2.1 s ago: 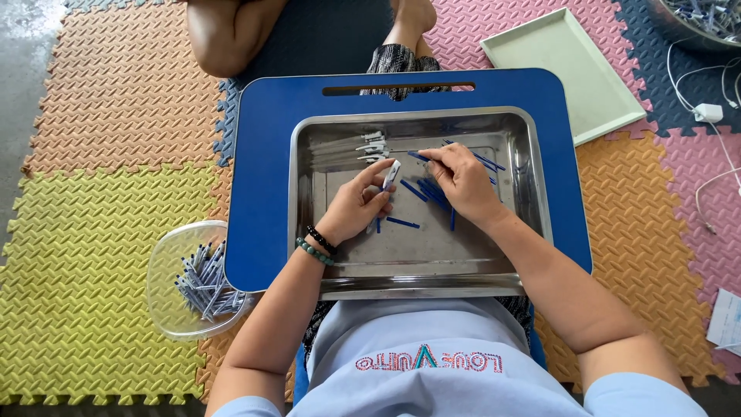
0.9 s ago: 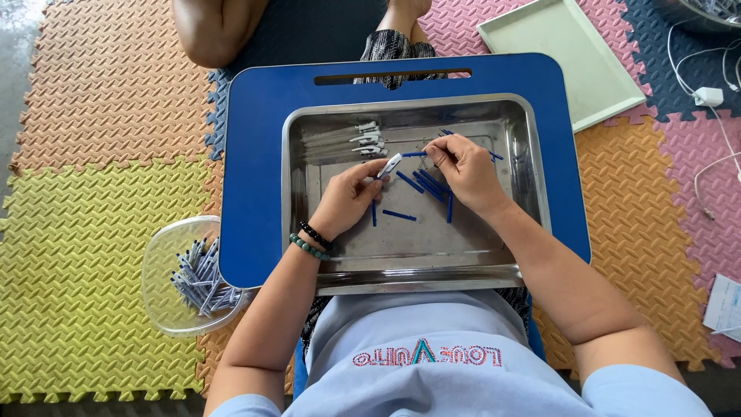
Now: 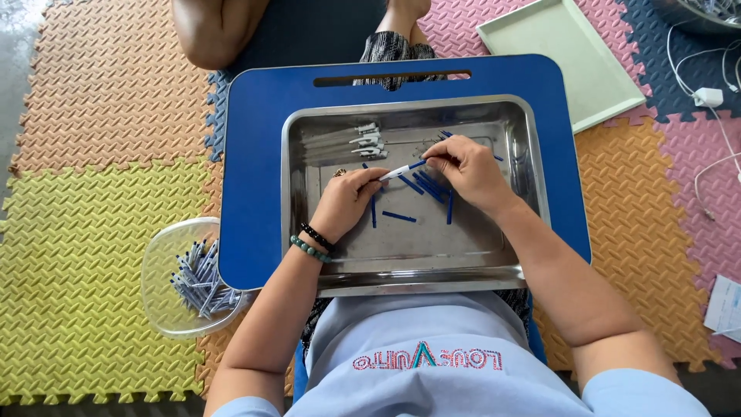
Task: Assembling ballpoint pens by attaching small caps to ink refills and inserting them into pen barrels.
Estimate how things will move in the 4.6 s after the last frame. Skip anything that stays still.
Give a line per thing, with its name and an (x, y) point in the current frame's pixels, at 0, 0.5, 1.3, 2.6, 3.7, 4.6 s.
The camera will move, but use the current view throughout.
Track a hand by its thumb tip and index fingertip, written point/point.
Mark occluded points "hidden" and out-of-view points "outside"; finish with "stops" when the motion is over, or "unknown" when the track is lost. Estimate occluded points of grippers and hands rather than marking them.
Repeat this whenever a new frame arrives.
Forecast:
clear pen barrel with white clip: (387, 176) (389, 175) (394, 177) (396, 174) (239, 164) hidden
left hand: (379, 183)/(389, 170) (380, 183)/(390, 171) (386, 186)/(392, 177) (388, 183)/(391, 174) (235, 182)/(237, 173) (340, 165)/(342, 153)
right hand: (425, 159)/(427, 161) (422, 159)/(423, 164) (417, 168)/(418, 168) (427, 155)/(433, 184) (426, 161)/(431, 159) (427, 165)/(438, 160)

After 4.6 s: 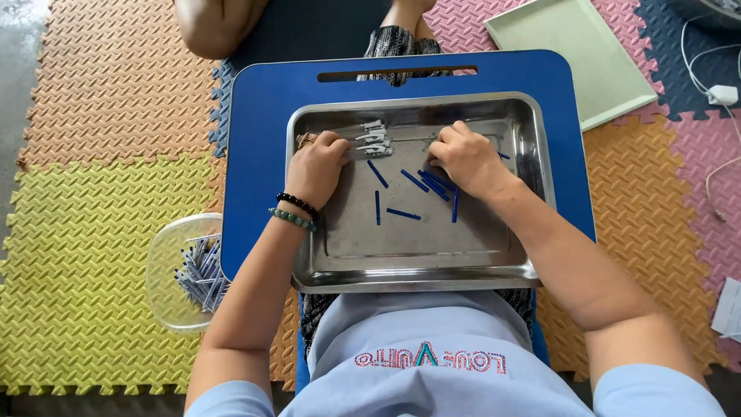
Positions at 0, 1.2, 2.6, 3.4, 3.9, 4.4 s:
clear pen barrel with white clip: (351, 152) (391, 169) (379, 159) (383, 167) (372, 154) (374, 154)
thin blue ink refill: hidden hidden (463, 141) (429, 147) (391, 123) (389, 133)
left hand: (343, 161)/(346, 149) (387, 190)/(390, 169) (375, 174)/(378, 161) (376, 178)/(382, 164) (371, 168)/(375, 150) (372, 168)/(372, 154)
right hand: (430, 161)/(441, 157) (422, 151)/(419, 149) (477, 148)/(484, 147) (450, 137)/(447, 136) (420, 150)/(429, 122) (413, 187)/(415, 180)

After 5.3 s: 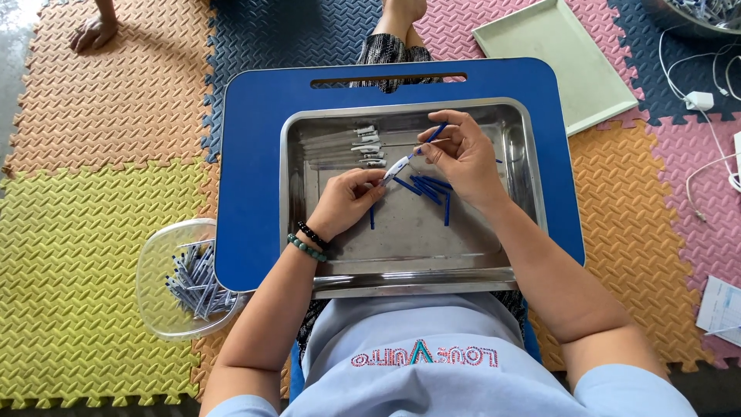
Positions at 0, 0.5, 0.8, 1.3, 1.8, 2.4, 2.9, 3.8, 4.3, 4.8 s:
clear pen barrel with white clip: (389, 175) (389, 169) (392, 169) (391, 169) (383, 166) (387, 169) (388, 169) (189, 205) hidden hidden
blue plastic refill cap: (435, 133) (429, 134) (430, 130) (425, 139) (418, 150) hidden hidden hidden hidden hidden
left hand: (382, 189)/(387, 174) (389, 184)/(391, 169) (388, 184)/(392, 169) (385, 185)/(386, 169) (375, 174)/(381, 164) (379, 177)/(384, 168) (380, 179)/(384, 170) (191, 215)/(186, 209) (261, 159)/(263, 149) (351, 172)/(352, 171)
right hand: (423, 147)/(431, 114) (426, 134)/(426, 115) (433, 129)/(431, 108) (426, 136)/(431, 124) (430, 141)/(428, 144) (416, 155)/(415, 155) (415, 155)/(416, 163) (415, 162)/(420, 161) (423, 163)/(427, 162) (420, 159)/(415, 148)

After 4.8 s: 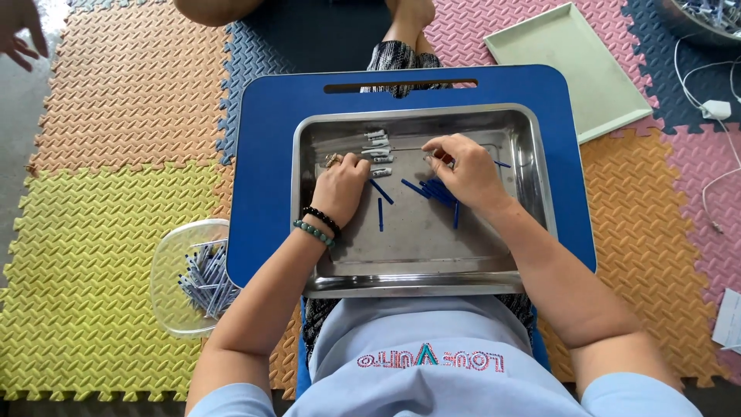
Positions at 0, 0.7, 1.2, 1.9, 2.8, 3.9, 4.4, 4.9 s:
clear pen barrel with white clip: (368, 174) (404, 185) (396, 178) (382, 169) (384, 172) (383, 167) (392, 175) (397, 176)
blue plastic refill cap: hidden hidden hidden hidden hidden (445, 180) (423, 156) (428, 156)
thin blue ink refill: hidden hidden hidden (468, 157) (431, 149) hidden hidden hidden
left hand: (360, 173)/(361, 172) (408, 200)/(409, 173) (401, 189)/(401, 165) (387, 177)/(385, 159) (385, 180)/(385, 162) (382, 175)/(384, 146) (391, 185)/(395, 167) (394, 187)/(398, 176)
right hand: (429, 161)/(424, 150) (421, 153)/(426, 147) (442, 152)/(439, 142) (479, 163)/(485, 161) (443, 148)/(442, 149) (454, 182)/(458, 179) (434, 151)/(435, 147) (439, 147)/(440, 143)

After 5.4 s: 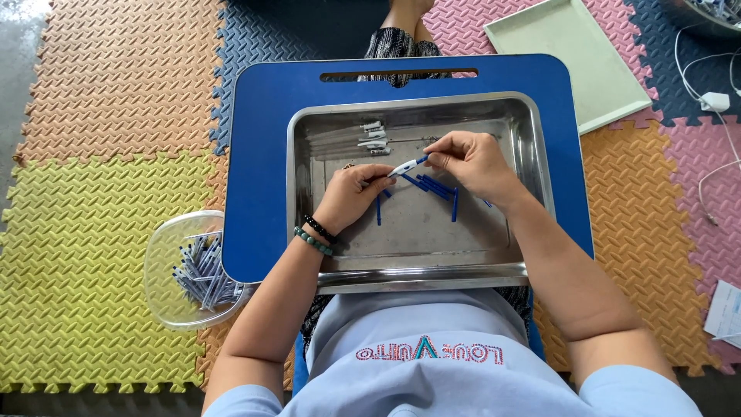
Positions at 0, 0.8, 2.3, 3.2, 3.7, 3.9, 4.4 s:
clear pen barrel with white clip: hidden hidden hidden (344, 142) (398, 175) stops
left hand: (389, 183)/(395, 173) (390, 176)/(394, 167) (200, 213)/(188, 198) (339, 143)/(341, 135) (398, 196)/(400, 158) stops
right hand: (427, 154)/(426, 151) (418, 161)/(420, 159) (430, 159)/(438, 156) (421, 163)/(421, 158) (410, 143)/(414, 138) (413, 133)/(416, 132) (418, 142)/(418, 140)

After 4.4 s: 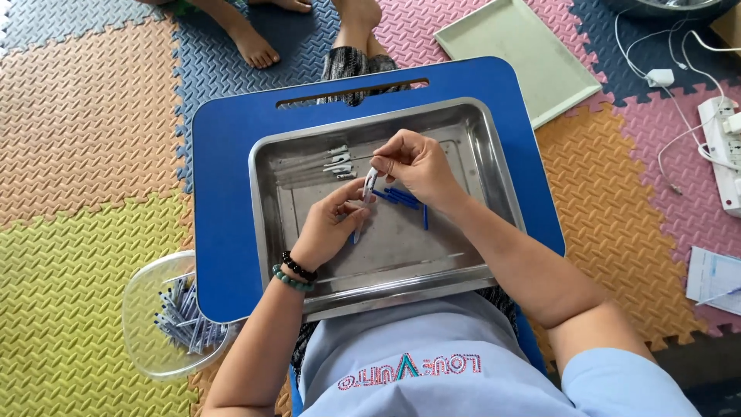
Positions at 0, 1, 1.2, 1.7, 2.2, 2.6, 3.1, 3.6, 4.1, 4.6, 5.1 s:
clear pen barrel with white clip: (367, 192) (352, 177) (354, 179) (364, 192) (365, 189) (333, 168) (347, 179) (357, 179) (358, 179) (357, 178) (359, 185)
blue plastic refill cap: hidden hidden hidden hidden hidden (382, 186) (381, 160) (373, 152) (390, 141) (377, 156) hidden
thin blue ink refill: hidden (412, 138) (388, 152) (391, 167) (383, 169) (330, 135) (349, 154) hidden hidden hidden hidden
left hand: (368, 209)/(368, 175) (352, 194)/(350, 171) (353, 197)/(353, 172) (359, 207)/(363, 185) (360, 206)/(365, 182) (336, 177)/(331, 155) (344, 181)/(341, 160) (357, 186)/(358, 165) (357, 189)/(358, 170) (353, 189)/(356, 168) (349, 192)/(361, 176)
right hand: (382, 154)/(382, 152) (419, 147)/(419, 142) (395, 155)/(391, 150) (402, 156)/(397, 155) (384, 165)/(367, 162) (380, 196)/(383, 179) (374, 181)/(368, 165) (375, 162)/(359, 143) (387, 139)/(384, 120) (381, 156)/(376, 153) (379, 175)/(381, 170)

